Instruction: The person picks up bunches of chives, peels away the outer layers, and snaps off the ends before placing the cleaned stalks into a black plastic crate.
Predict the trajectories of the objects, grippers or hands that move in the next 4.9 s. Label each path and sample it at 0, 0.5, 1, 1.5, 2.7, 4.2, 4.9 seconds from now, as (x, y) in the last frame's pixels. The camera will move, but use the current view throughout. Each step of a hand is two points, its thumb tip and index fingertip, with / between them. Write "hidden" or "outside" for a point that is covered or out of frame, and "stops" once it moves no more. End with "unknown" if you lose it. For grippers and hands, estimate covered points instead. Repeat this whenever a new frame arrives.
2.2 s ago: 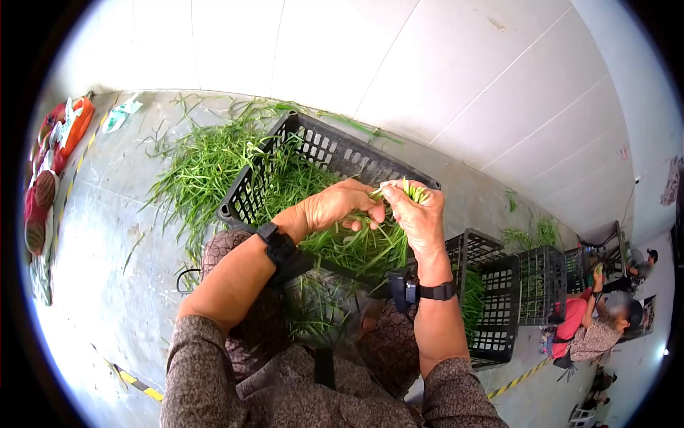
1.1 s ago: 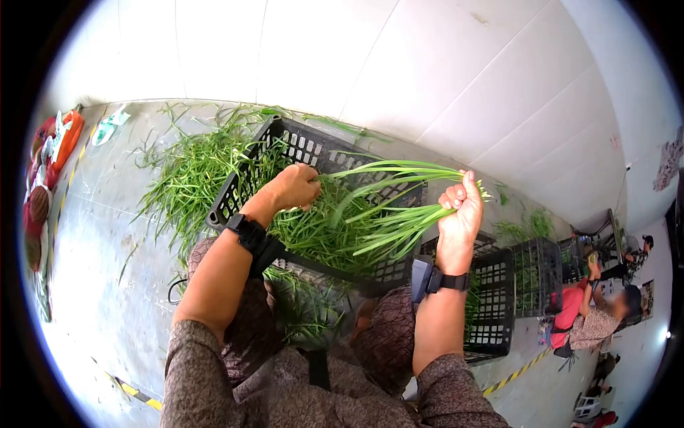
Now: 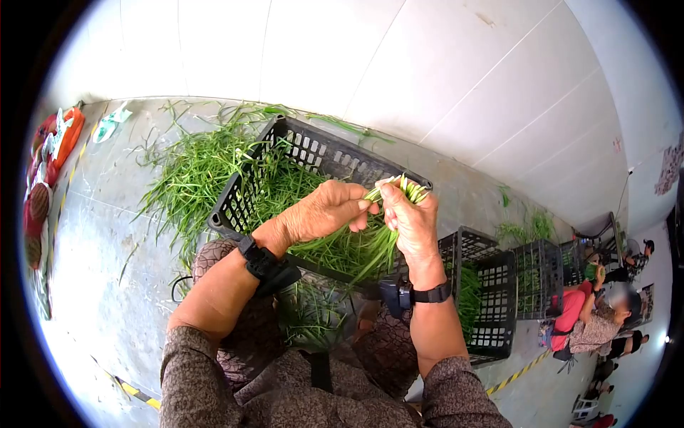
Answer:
large bunch of green chives: (387, 225) (384, 230) (383, 228) (410, 232) (429, 217) (405, 222) (386, 233)
left hand: (368, 204)/(374, 215) (373, 211)/(372, 225) (370, 212)/(363, 223) (346, 197)/(343, 206) (354, 202)/(353, 213) (324, 177)/(320, 160) (359, 203)/(362, 215)
right hand: (385, 185)/(380, 188) (397, 177)/(383, 192) (417, 170)/(400, 186) (452, 169)/(438, 177) (456, 164)/(444, 171) (420, 178)/(421, 182) (376, 190)/(374, 196)

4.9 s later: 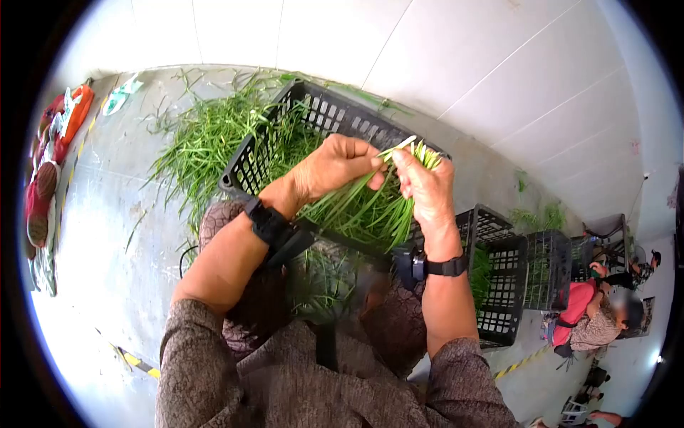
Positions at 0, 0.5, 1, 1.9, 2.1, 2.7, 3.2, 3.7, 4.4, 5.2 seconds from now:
large bunch of green chives: (406, 198) (404, 203) (404, 197) (411, 194) (413, 196) (404, 191) (402, 190) (401, 191) (422, 202) (414, 194)
single chive stalk: (363, 178) (354, 176) (373, 165) (369, 183) (370, 182) (374, 173) (374, 173) (374, 173) (353, 162) (373, 171)
left hand: (380, 164)/(382, 177) (374, 151)/(385, 159) (386, 169)/(397, 164) (388, 170)/(397, 185) (385, 168)/(395, 181) (387, 170)/(389, 173) (383, 169)/(380, 168) (383, 170)/(380, 177) (364, 140)/(373, 162) (386, 163)/(388, 170)
right hand: (399, 151)/(396, 158) (404, 150)/(401, 153) (402, 150)/(398, 156) (405, 151)/(398, 150) (405, 153)/(402, 160) (398, 161)/(395, 168) (397, 163)/(403, 167) (401, 165)/(405, 171) (404, 173)/(394, 174) (404, 159)/(398, 166)

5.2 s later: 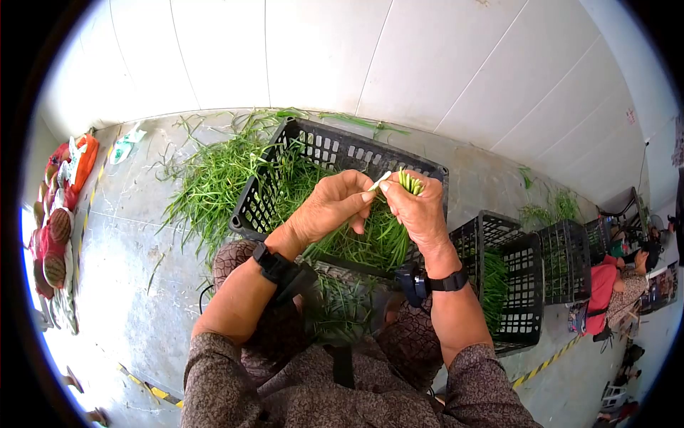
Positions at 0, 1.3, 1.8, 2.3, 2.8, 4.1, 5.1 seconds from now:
large bunch of green chives: (402, 214) (404, 217) (395, 220) (394, 223) (379, 225) (377, 216) (380, 295)
left hand: (371, 190)/(375, 196) (361, 180)/(370, 193) (373, 196)/(378, 211) (371, 186)/(385, 197) (382, 194)/(398, 217) (389, 225)/(397, 232) (392, 303)/(395, 308)
right hand: (388, 184)/(383, 191) (384, 186)/(379, 184) (392, 174)/(388, 188) (407, 163)/(395, 178) (406, 165)/(392, 172) (393, 172)/(379, 188) (431, 247)/(384, 239)

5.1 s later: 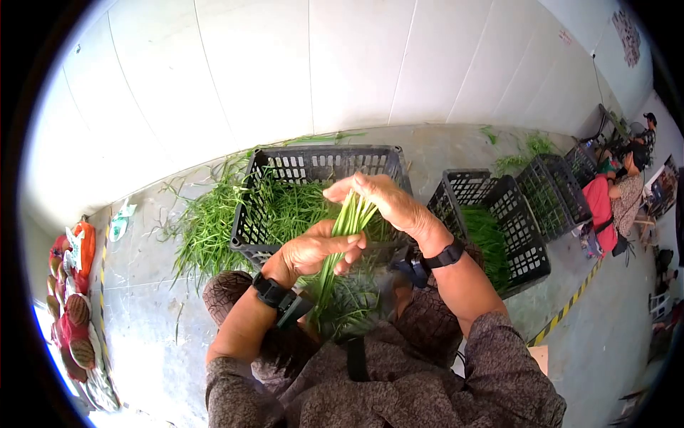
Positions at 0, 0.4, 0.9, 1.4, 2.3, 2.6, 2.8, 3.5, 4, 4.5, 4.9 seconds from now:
large bunch of green chives: (342, 233) (335, 249) (357, 281) (368, 307) (491, 204) (535, 192) (541, 190) (491, 230) (480, 227) (473, 223) hidden
left hand: (355, 239)/(363, 245) (351, 244)/(358, 250) (374, 282)/(378, 292) (379, 302)/(386, 312) (446, 239)/(437, 255) (415, 204)/(409, 219) (388, 199)/(383, 210) (356, 226)/(352, 229) stops
right hand: (356, 177)/(333, 193) (372, 178)/(340, 185) (384, 262)/(346, 236) (383, 286)/(351, 268) (532, 159)/(519, 159) (558, 151)/(552, 157) (547, 160)/(543, 166) (477, 229)/(477, 226) (460, 223)/(461, 224) (455, 228)/(454, 227) (455, 228)/(457, 227)

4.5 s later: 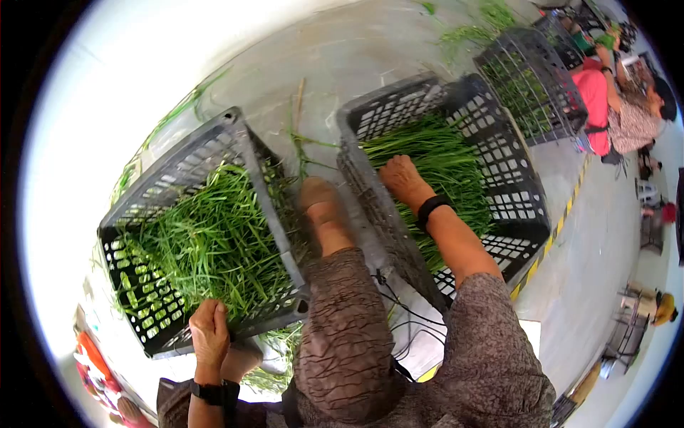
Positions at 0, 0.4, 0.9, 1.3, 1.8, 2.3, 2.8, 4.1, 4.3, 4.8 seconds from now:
small bunch of green chives: hidden hidden hidden hidden hidden hidden hidden (168, 265) (153, 292) (128, 323)
left hand: (218, 305)/(219, 313) (216, 307)/(215, 310) (216, 314)/(214, 317) (232, 347)/(217, 327) (235, 349)/(224, 336) (187, 275)/(184, 271) (254, 226)/(255, 208) (170, 273)/(176, 264) (147, 283)/(157, 272) (127, 323)/(138, 324)
right hand: (394, 177)/(393, 175) (395, 180)/(396, 177) (419, 163)/(420, 157) (361, 159)/(372, 144) (107, 370)/(98, 351) unknown

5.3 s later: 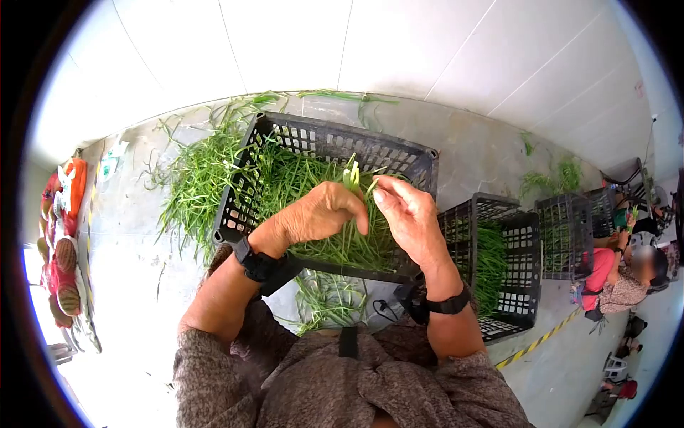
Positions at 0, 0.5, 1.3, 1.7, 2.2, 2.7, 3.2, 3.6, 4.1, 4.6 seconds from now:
small bunch of green chives: (348, 203) (355, 205) (365, 207) (342, 211) (336, 203) (325, 203) (338, 201) (343, 206) stops
left hand: (339, 219)/(363, 229) (344, 223)/(362, 230) (314, 192)/(325, 182) (346, 192)/(354, 180) (334, 168)/(339, 168) (335, 169)/(346, 161) (344, 176)/(354, 171) (351, 181)/(359, 177) (348, 175)/(359, 177) (351, 183)/(364, 194)
right hand: (377, 193)/(378, 180) (373, 177)/(358, 182) (384, 169)/(369, 179) (340, 189)/(344, 201) (360, 182)/(348, 189) (383, 171)/(362, 176) (371, 169)/(358, 156) (356, 176)/(351, 158) (367, 174)/(362, 160) (366, 177)/(362, 166)

